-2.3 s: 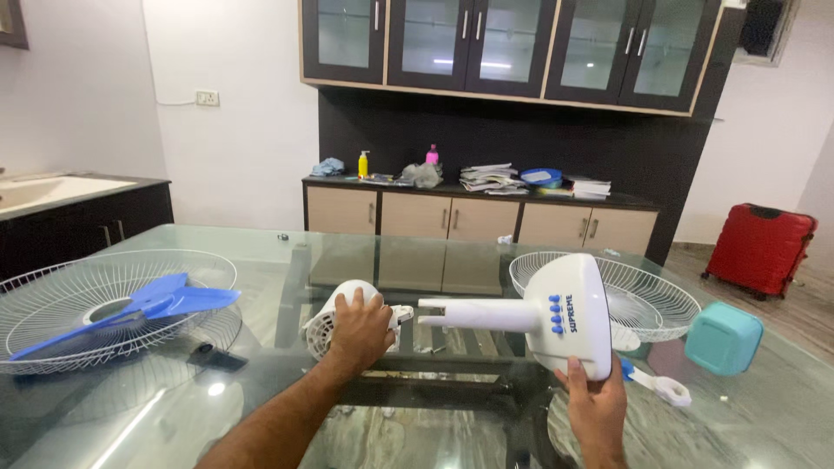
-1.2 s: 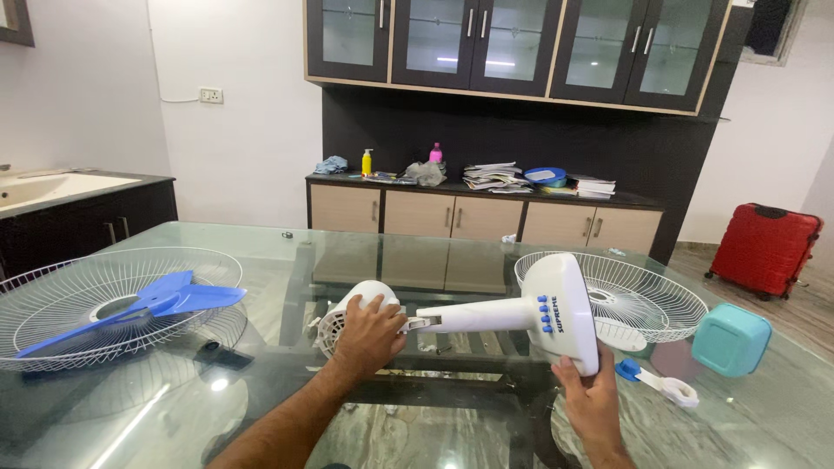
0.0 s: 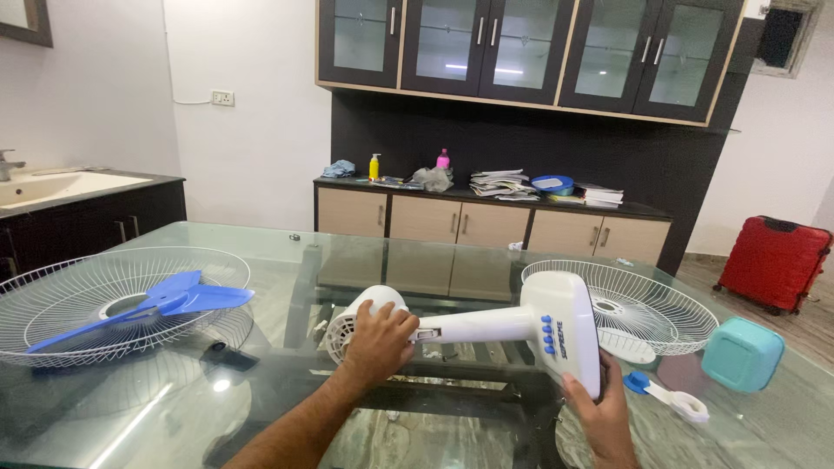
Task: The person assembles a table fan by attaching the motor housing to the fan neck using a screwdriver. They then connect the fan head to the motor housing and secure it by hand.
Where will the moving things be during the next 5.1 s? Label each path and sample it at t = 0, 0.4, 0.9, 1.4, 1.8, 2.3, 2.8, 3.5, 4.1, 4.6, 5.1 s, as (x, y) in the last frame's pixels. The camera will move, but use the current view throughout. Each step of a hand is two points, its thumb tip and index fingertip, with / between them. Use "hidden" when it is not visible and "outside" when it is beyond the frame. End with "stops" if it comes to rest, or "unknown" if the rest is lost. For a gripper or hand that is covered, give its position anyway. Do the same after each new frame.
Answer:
white fan base with neck: (541, 327) (537, 340) (520, 349) (517, 351) (517, 351) (517, 351) (517, 351) (531, 345) (561, 346) (547, 336) (542, 337)
left hand: (409, 344)/(409, 324) (413, 349)/(414, 324) (410, 349)/(411, 324) (407, 346)/(408, 325) (409, 347)/(408, 323) (406, 346)/(405, 325) (412, 343)/(411, 318) (415, 343)/(419, 320) (414, 339)/(418, 320) (418, 334)/(424, 319) (429, 349)/(422, 335)
right hand: (570, 375)/(591, 354) (596, 357)/(611, 339) (519, 380)/(524, 366) outside (618, 406)/(654, 411) (593, 332)/(620, 324) (450, 347)/(455, 358) (492, 320)/(493, 331) (510, 322)/(500, 332) (497, 318)/(483, 331) (492, 320)/(481, 332)

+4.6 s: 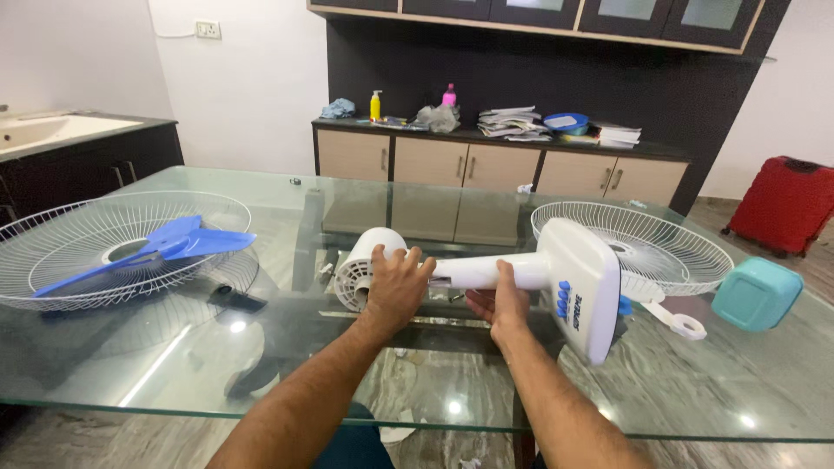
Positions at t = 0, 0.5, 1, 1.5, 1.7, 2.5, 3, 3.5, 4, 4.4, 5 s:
white fan motor housing: (373, 267) (369, 269) (372, 279) (378, 290) stops
left hand: (421, 280)/(427, 266) (433, 295)/(426, 281) (385, 256)/(359, 238) (403, 277)/(380, 237) (431, 319)/(430, 269) (422, 312)/(427, 284) (421, 313)/(430, 278) (426, 314)/(428, 280) (421, 311)/(427, 275) stops
right hand: (502, 263)/(487, 277) (497, 265)/(485, 278) (497, 269)/(484, 282) (508, 269)/(494, 283) (509, 269)/(491, 282) (505, 272)/(486, 285) (506, 273)/(487, 288) (512, 272)/(487, 289) (514, 296)/(497, 300) (461, 326)/(438, 315) (462, 329)/(451, 324)

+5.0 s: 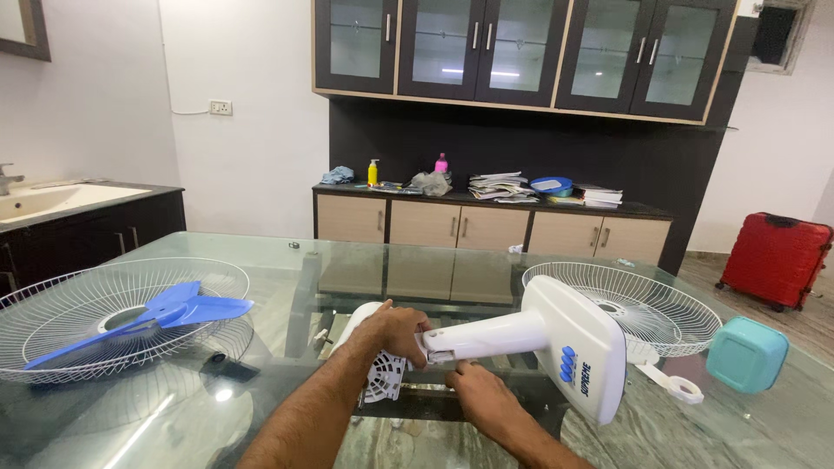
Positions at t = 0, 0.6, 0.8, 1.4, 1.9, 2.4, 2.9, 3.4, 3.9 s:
right hand: (464, 391)/(453, 385) (436, 318)/(435, 316) (434, 316)/(434, 316) (435, 327)/(438, 323) (435, 339)/(437, 327) (447, 365)/(438, 320) (447, 368)/(437, 329) (443, 370)/(435, 324) (495, 359)/(494, 347)

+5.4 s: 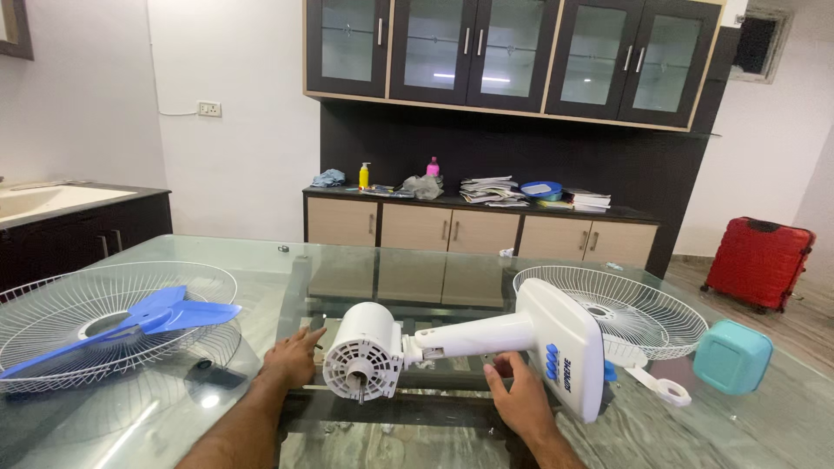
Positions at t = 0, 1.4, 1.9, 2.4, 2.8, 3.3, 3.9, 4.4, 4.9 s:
bolt with white wing knob: hidden (455, 323) (451, 316) (451, 309) (463, 300) (464, 307) (464, 305) (463, 303) (436, 317)
left hand: (312, 351)/(324, 326) (432, 341)/(438, 306) (428, 372)/(426, 339) (423, 362)/(419, 335) (418, 366)/(415, 336) (413, 370)/(415, 340) (417, 369)/(418, 337) (425, 369)/(426, 338) (425, 374)/(425, 341)
right hand: (488, 370)/(495, 365) (448, 323)/(445, 309) (448, 323)/(459, 311) (448, 316)/(458, 307) (461, 304)/(468, 297) (461, 311)/(470, 302) (461, 310)/(468, 302) (454, 306)/(463, 299) (437, 319)/(443, 317)

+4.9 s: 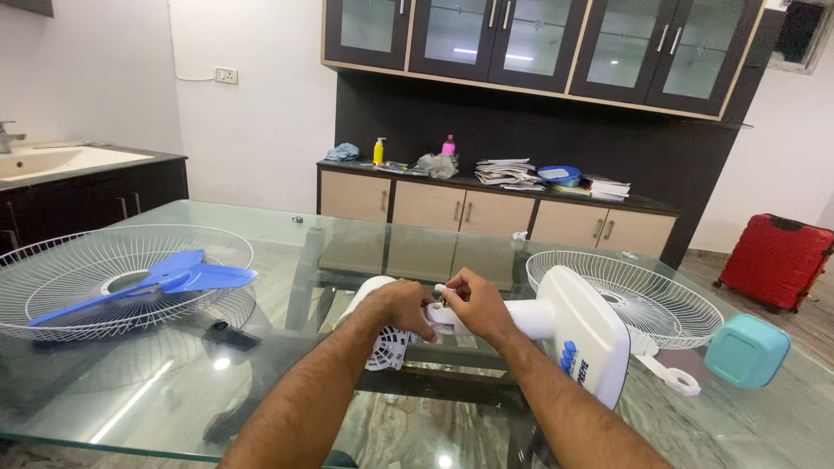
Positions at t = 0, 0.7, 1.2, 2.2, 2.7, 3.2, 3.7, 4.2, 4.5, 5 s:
right hand: (444, 292)/(450, 290) (447, 295)/(452, 293) (464, 299)/(452, 291) (464, 293)/(457, 287) (461, 285)/(457, 283) (453, 300)/(446, 284) (459, 292)/(450, 276) (464, 290)/(453, 277) (448, 303)/(445, 283) (454, 302)/(439, 281)

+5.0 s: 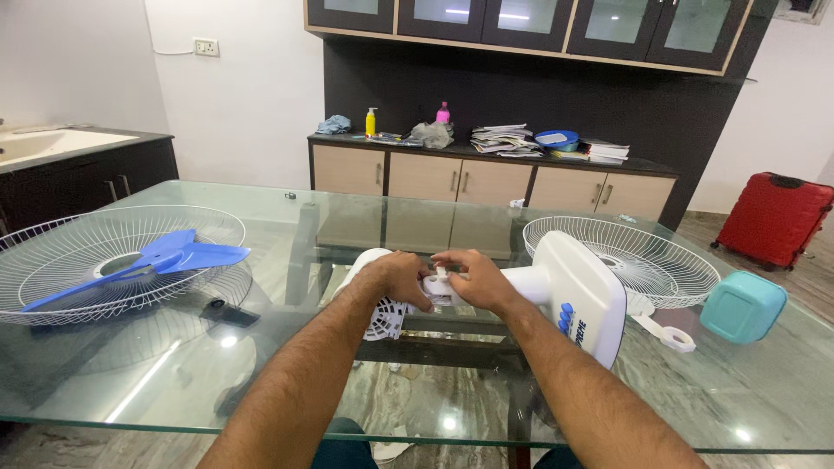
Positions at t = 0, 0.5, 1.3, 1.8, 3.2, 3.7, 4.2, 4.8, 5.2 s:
right hand: (448, 277)/(432, 258) (457, 282)/(437, 265) (434, 282)/(439, 255) (467, 371)/(410, 312) (432, 221)/(429, 212) (450, 258)/(451, 265) (438, 283)/(444, 280) (441, 287)/(440, 278) (435, 278)/(436, 273)

